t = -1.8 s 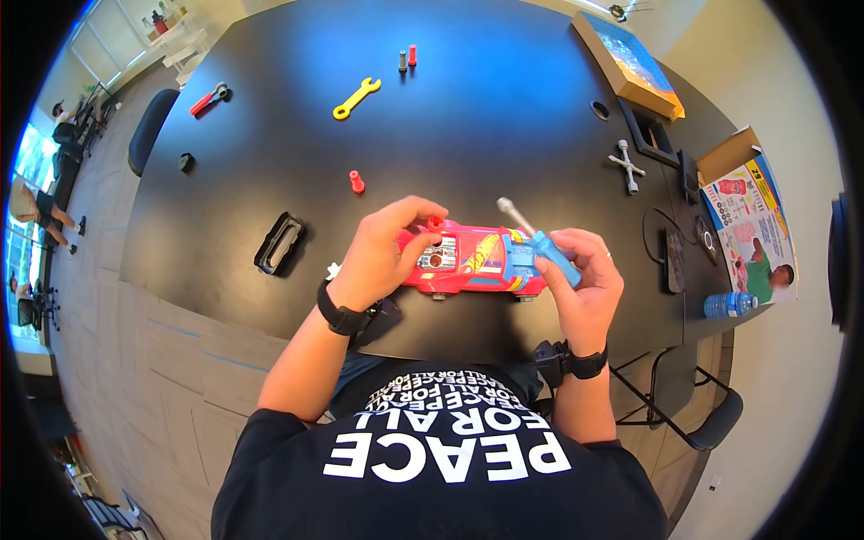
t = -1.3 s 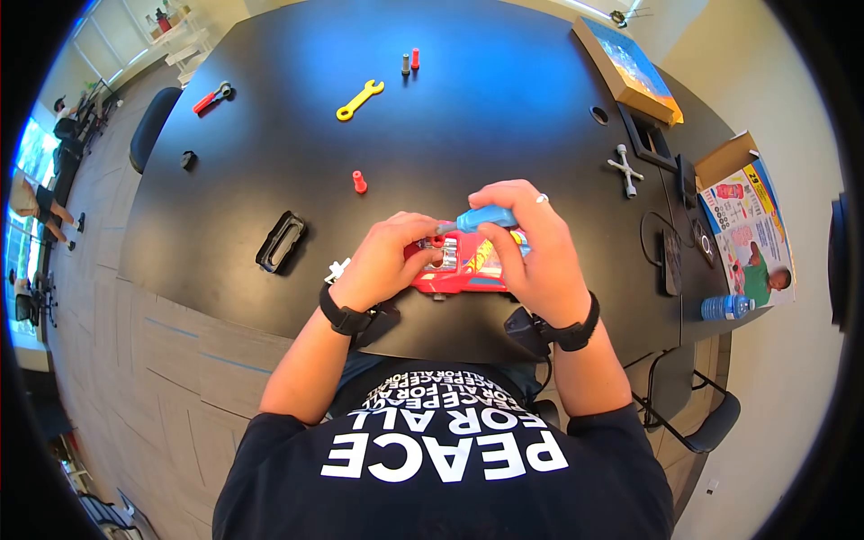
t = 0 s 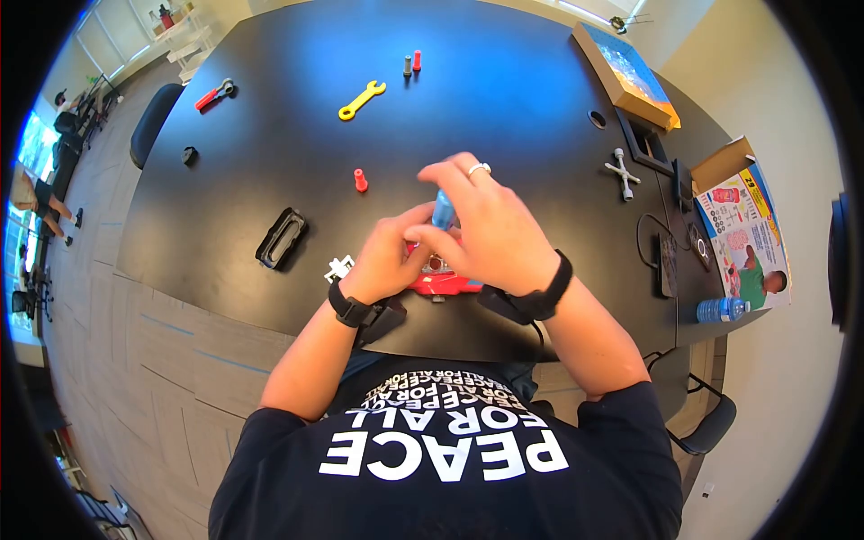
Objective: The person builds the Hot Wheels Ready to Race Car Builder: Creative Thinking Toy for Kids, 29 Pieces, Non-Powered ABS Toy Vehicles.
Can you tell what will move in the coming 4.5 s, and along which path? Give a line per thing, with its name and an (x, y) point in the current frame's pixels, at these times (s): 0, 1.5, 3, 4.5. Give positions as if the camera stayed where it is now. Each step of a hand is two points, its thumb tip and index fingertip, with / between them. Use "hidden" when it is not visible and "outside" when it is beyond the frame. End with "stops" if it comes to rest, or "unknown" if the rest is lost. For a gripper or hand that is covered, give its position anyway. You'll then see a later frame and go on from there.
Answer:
blue toy screwdriver: (443, 216) (479, 223) (503, 245) (443, 250)
red plastic screw: (360, 180) (360, 180) (440, 258) hidden
left hand: (431, 236)/(441, 213) (446, 246)/(446, 218) (432, 260)/(436, 249) (432, 265)/(446, 241)
right hand: (432, 213)/(443, 181) (459, 212)/(470, 207) (507, 248)/(521, 206) (431, 259)/(439, 222)

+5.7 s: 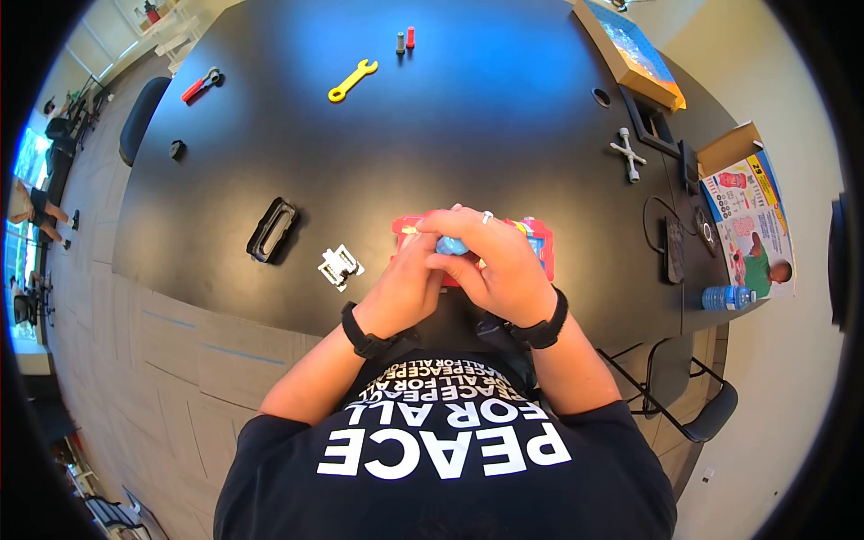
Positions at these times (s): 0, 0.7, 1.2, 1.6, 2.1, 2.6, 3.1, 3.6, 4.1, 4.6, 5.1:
red toy car: (473, 252) (473, 252) (473, 252) (473, 252) (473, 253) (450, 219) (433, 197) (427, 171) (428, 167) (422, 182) (422, 182)
blue toy screwdriver: (451, 247) (566, 242) (552, 259) (521, 285) (547, 262) (546, 250) (499, 235) (554, 187) (517, 193) (524, 200) (524, 200)
silver toy engine piece: (340, 266) (340, 259) (341, 256) (454, 261) (523, 255) (496, 217) (474, 190) (473, 165) stops
left hand: (439, 254)/(456, 226) (376, 258)/(389, 215) (320, 254)/(334, 241) (433, 270)/(445, 252) (458, 278)/(471, 247) (427, 238)/(441, 210) (412, 212)/(426, 191) (398, 192)/(418, 160) (401, 187)/(421, 156) (453, 281)/(453, 320) unknown
right hand: (435, 254)/(423, 225) (557, 227)/(560, 204) (538, 257)/(540, 233) (471, 296)/(488, 232) (518, 269)/(522, 232) (522, 256)/(514, 229) (496, 239)/(481, 204) (551, 183)/(554, 182) (510, 199)/(529, 206) (538, 207)/(548, 230) (544, 211)/(548, 232)

